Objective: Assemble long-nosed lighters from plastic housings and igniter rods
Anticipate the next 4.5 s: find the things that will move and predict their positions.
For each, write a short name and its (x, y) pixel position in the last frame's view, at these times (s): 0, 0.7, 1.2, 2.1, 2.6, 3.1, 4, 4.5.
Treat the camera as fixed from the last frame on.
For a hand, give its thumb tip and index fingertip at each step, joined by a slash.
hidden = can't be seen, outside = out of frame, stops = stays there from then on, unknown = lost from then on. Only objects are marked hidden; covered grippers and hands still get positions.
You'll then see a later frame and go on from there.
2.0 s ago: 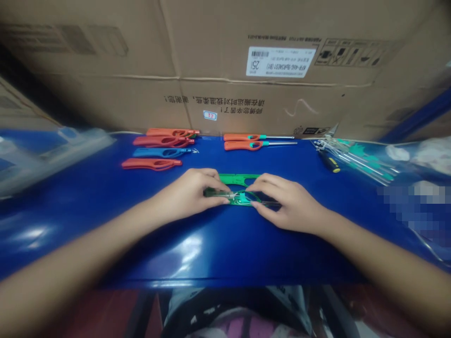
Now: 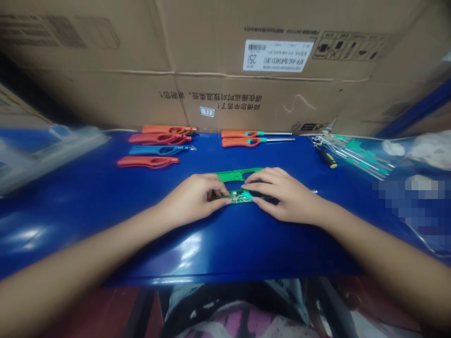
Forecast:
left hand: (230, 201)/(229, 200) (230, 200)/(230, 202) (230, 201)/(230, 200) (234, 206)/(246, 201) stops
right hand: (254, 200)/(242, 191) (251, 212)/(234, 200) (256, 198)/(243, 188) (262, 197)/(253, 196) (258, 197)/(257, 199) (257, 197)/(258, 201) stops

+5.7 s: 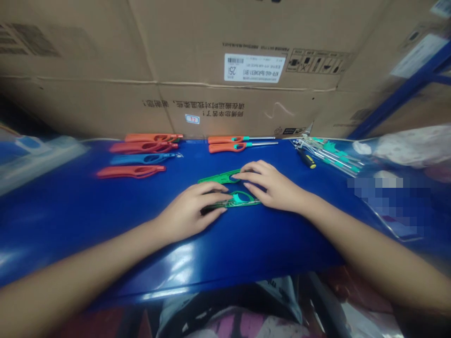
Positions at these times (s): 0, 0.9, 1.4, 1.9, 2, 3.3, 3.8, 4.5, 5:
green lighter body with igniter rod: (235, 201) (229, 202) (228, 204) (228, 205) (228, 205) (228, 203) (228, 200) (229, 200) (229, 193)
green housing cover half: (222, 178) (227, 185) (227, 196) (227, 199) (227, 200) (227, 200) (227, 197) (229, 199) (229, 191)
left hand: (224, 208)/(234, 200) (216, 198)/(221, 175) (217, 205)/(216, 194) (216, 208)/(215, 199) (216, 209)/(216, 199) (214, 208)/(218, 200) (216, 207)/(218, 196) (223, 207)/(220, 203) (220, 199)/(215, 199)
right hand: (247, 187)/(234, 181) (246, 177)/(250, 179) (240, 208)/(231, 189) (239, 210)/(236, 196) (238, 212)/(235, 195) (238, 207)/(234, 195) (240, 204)/(234, 191) (238, 202)/(238, 200) (243, 194)/(245, 191)

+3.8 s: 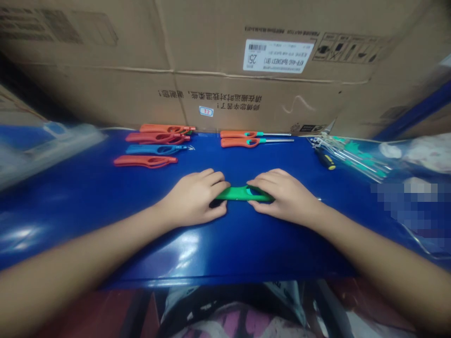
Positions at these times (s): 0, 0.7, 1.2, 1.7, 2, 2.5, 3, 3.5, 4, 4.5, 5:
green lighter body with igniter rod: (239, 196) (240, 196) (241, 189) (237, 191) (237, 195) (238, 202) (237, 201) (234, 193) (232, 177) stops
green housing cover half: (238, 192) (240, 195) (241, 187) (238, 189) (237, 194) (238, 201) (237, 200) (234, 191) (232, 176) stops
left hand: (226, 202)/(229, 191) (234, 203)/(230, 199) (231, 195)/(225, 193) (235, 202)/(235, 183) (234, 205)/(234, 192) (235, 211)/(237, 203) (236, 210)/(238, 202) (230, 200)/(231, 193) (227, 184)/(229, 178) (225, 181)/(226, 176) (223, 182)/(228, 175)
right hand: (251, 201)/(245, 187) (249, 199)/(250, 197) (255, 191)/(257, 188) (255, 188)/(256, 190) (255, 186)/(249, 188) (254, 203)/(247, 199) (248, 206)/(242, 197) (256, 194)/(257, 190) (270, 172)/(268, 162) (285, 161)/(283, 160) (273, 175)/(272, 172)

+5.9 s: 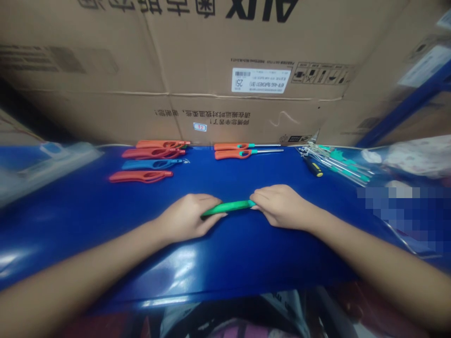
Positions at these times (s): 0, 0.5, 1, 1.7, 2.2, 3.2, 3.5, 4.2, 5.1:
green lighter body with igniter rod: (228, 207) (231, 195) (236, 195) (240, 201) (238, 203) (228, 213) (228, 212) (234, 210) (243, 206)
green housing cover half: (228, 207) (231, 194) (236, 194) (240, 199) (238, 202) (228, 212) (228, 211) (234, 209) (243, 205)
black and yellow screwdriver: (314, 167) (314, 167) (314, 167) (304, 157) (278, 174) (200, 173) (207, 165) (226, 156) (267, 168)
left hand: (225, 214)/(224, 214) (226, 204)/(229, 192) (223, 200)/(226, 191) (224, 205)/(230, 196) (224, 209)/(232, 198) (229, 226)/(230, 206) (228, 224)/(232, 205) (229, 225)/(233, 205) (226, 192)/(228, 187)
right hand: (253, 205)/(255, 206) (259, 190)/(260, 190) (266, 179)/(273, 180) (294, 174)/(289, 165) (268, 174)/(264, 171) (209, 177)/(203, 167) (213, 170)/(210, 159) (232, 155)/(234, 149) (271, 155)/(273, 157)

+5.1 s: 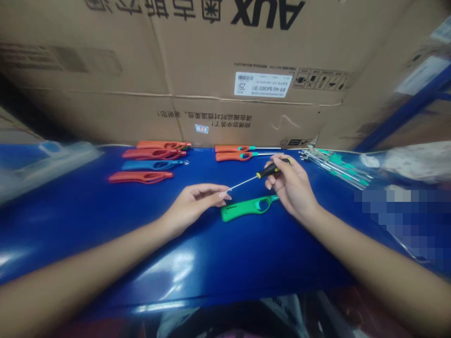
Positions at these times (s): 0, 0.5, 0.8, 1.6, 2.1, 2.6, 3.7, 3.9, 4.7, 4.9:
green housing cover half: (246, 207) (246, 207) (246, 207) (246, 207) (246, 207) (246, 207) (247, 212) (249, 214) stops
black and yellow screwdriver: (269, 170) (270, 172) (269, 173) (272, 178) (276, 186) (265, 193) (275, 182) (269, 188) (264, 191) (263, 191)
left hand: (228, 194)/(229, 189) (227, 190)/(231, 197) (230, 196)/(231, 197) (233, 216)/(234, 213) (234, 222)/(234, 223) (235, 232)/(237, 233) (235, 229)/(245, 210) (237, 233)/(245, 213) stops
right hand: (274, 158)/(275, 160) (274, 162)/(276, 160) (271, 163)/(275, 162) (272, 167)/(277, 163) (275, 177)/(279, 172) (256, 207)/(266, 178) (257, 196)/(285, 161) (253, 204)/(280, 168) (246, 212)/(272, 173) (249, 207)/(272, 172)

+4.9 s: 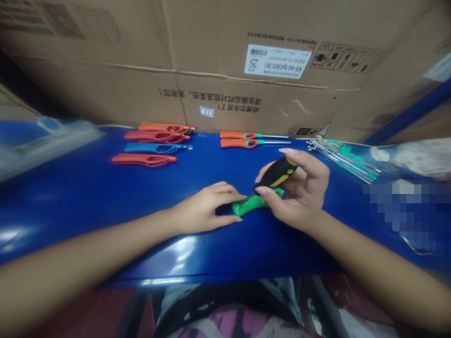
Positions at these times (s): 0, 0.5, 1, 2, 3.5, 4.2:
green lighter body with igniter rod: (254, 203) (254, 203) (259, 203) (270, 195) stops
green housing cover half: (254, 202) (254, 202) (260, 202) (270, 194) stops
black and yellow screwdriver: (275, 176) (274, 177) (265, 169) (288, 165) (293, 169) (288, 169)
left hand: (241, 220)/(250, 200) (241, 221)/(250, 201) (243, 217)/(250, 200) (255, 210)/(263, 195) (256, 210)/(267, 197) (255, 210)/(265, 198)
right hand: (257, 192)/(288, 154) (254, 197)/(291, 158) (259, 189)/(265, 147) (277, 168)/(278, 144) (274, 179)/(276, 156) (271, 176)/(273, 151)

